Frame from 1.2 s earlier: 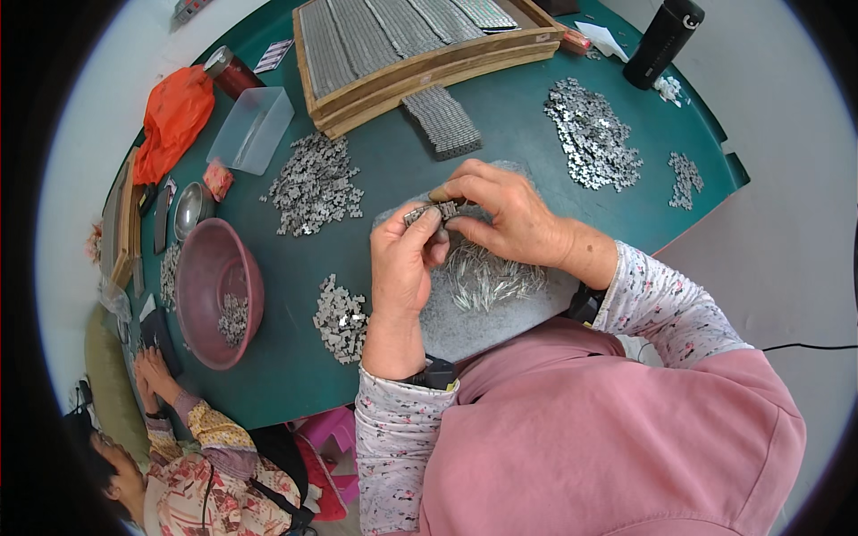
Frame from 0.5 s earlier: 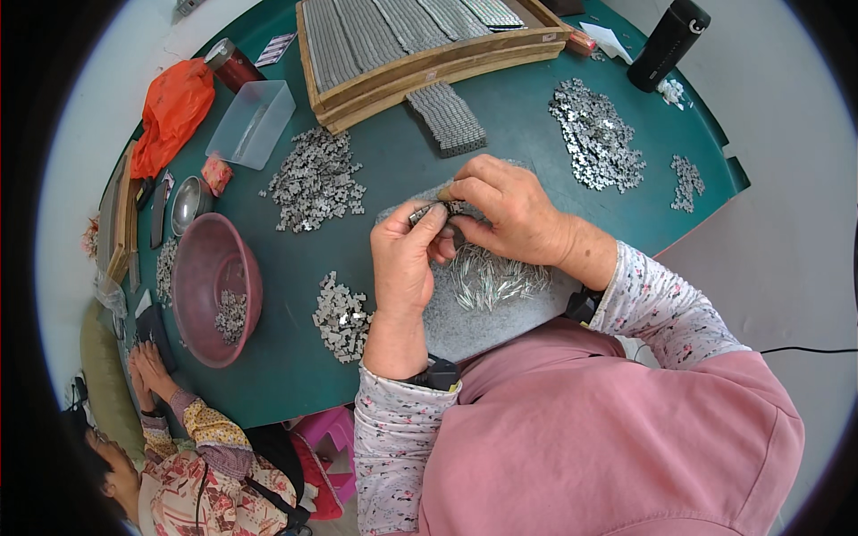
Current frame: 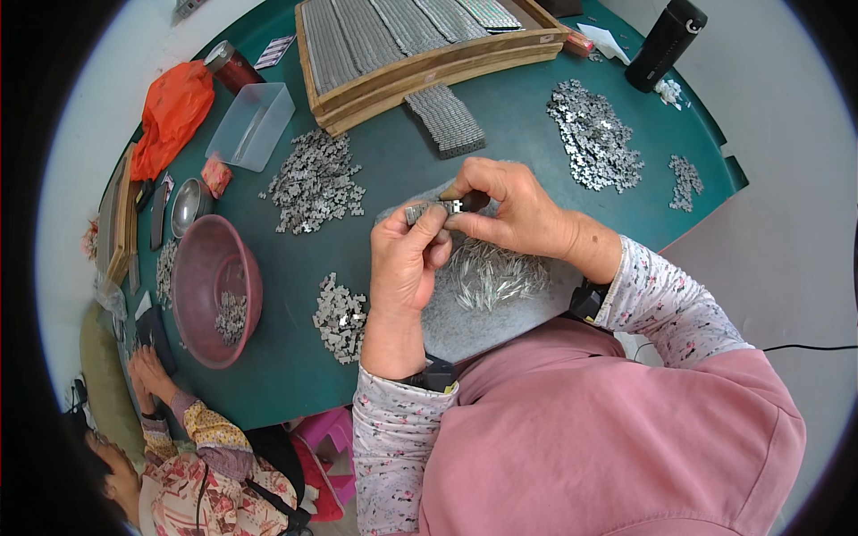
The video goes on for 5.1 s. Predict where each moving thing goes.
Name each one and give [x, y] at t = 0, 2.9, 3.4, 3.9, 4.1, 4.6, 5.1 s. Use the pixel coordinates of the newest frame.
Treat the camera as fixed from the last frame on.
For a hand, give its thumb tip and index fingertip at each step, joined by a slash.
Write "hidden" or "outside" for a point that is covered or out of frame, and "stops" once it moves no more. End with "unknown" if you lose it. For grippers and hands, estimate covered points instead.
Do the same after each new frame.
right hand: [458, 222]/[457, 196] [833, 305]/[844, 255] [841, 269]/[848, 224] [847, 189]/[842, 153] [848, 261]/[851, 228] [674, 164]/[674, 158] [671, 165]/[672, 162]

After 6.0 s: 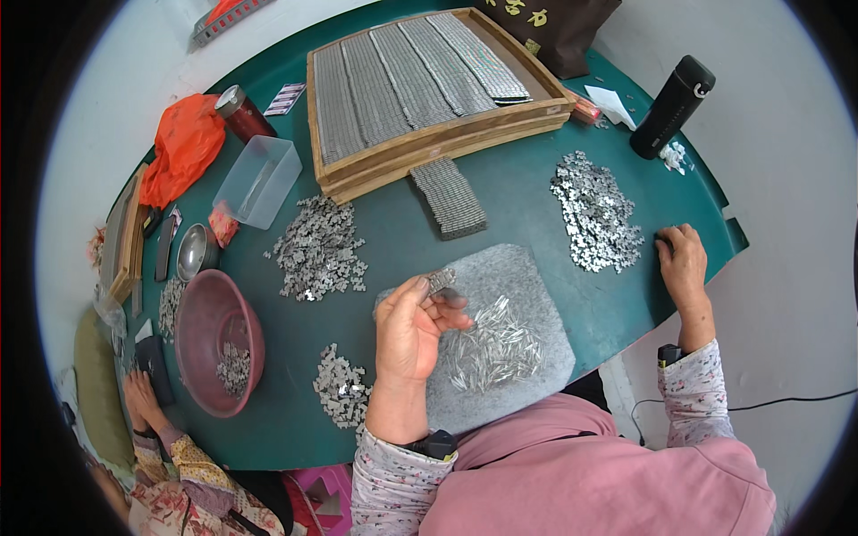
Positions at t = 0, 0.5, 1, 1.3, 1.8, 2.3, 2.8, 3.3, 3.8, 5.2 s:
long metal watch band strip: [437, 280] [438, 281] [420, 288] [419, 288] [432, 284] [433, 285] [432, 292] [407, 286] [405, 283] [433, 287]
small silver band link: hidden hidden [521, 264] [515, 268] [513, 265] [489, 274] [462, 286] hidden hidden hidden
left hand: [419, 282]/[441, 277] [423, 284]/[445, 281] [438, 288]/[445, 285] [435, 286]/[443, 282] [441, 287]/[451, 281] [444, 286]/[455, 282] [453, 290]/[455, 285] [427, 281]/[433, 278] [421, 280]/[425, 276] [446, 286]/[452, 281]
right hand: [663, 243]/[664, 235] [661, 250]/[664, 240] [532, 271]/[529, 260] [550, 259]/[541, 247] [525, 272]/[524, 260] [502, 284]/[500, 269] [475, 291]/[472, 273] [494, 278]/[488, 268] [488, 315]/[480, 305] [460, 273]/[458, 268]

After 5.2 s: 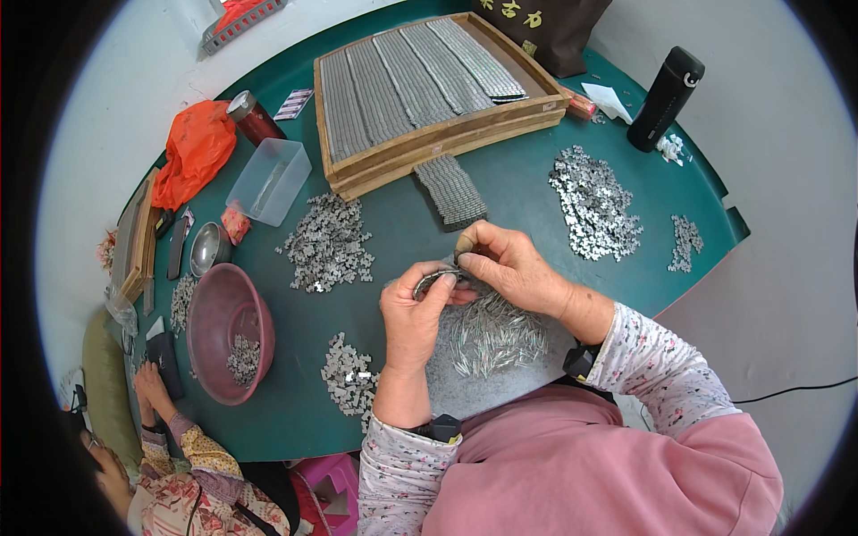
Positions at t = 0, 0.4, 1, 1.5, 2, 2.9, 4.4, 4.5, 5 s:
long metal watch band strip: [437, 275] [438, 276] [438, 277] [456, 269] [463, 226] hidden hidden hidden hidden
left hand: [450, 275]/[455, 269] [452, 276]/[458, 269] [445, 275]/[449, 267] [462, 271]/[468, 271] [454, 238]/[440, 239] [283, 304]/[307, 305] [330, 283]/[337, 282] [325, 283]/[338, 285] [339, 283]/[349, 284]
right hand: [463, 261]/[461, 257] [462, 263]/[460, 261] [458, 294]/[458, 271] [482, 274]/[483, 262] [490, 228]/[492, 216] [395, 343]/[386, 335] [381, 276]/[372, 268] [382, 281]/[369, 270] [416, 283]/[402, 285]

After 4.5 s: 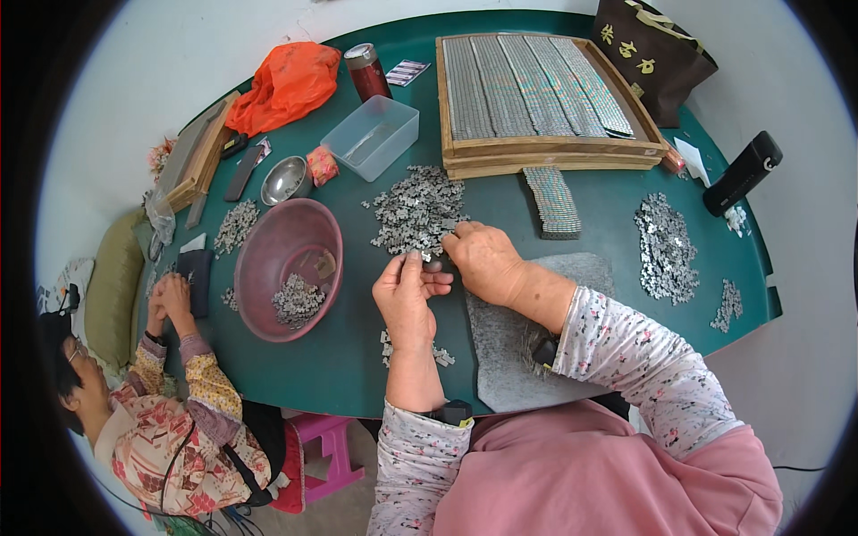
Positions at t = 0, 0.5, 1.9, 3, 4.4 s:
left hand: [413, 250]/[425, 256] [428, 253]/[436, 257] [440, 266]/[445, 265] [426, 255]/[429, 257] [430, 256]/[440, 260]
right hand: [463, 264]/[454, 250] [501, 275]/[489, 273] [475, 262]/[466, 254] [468, 259]/[468, 247] [471, 247]/[468, 234]

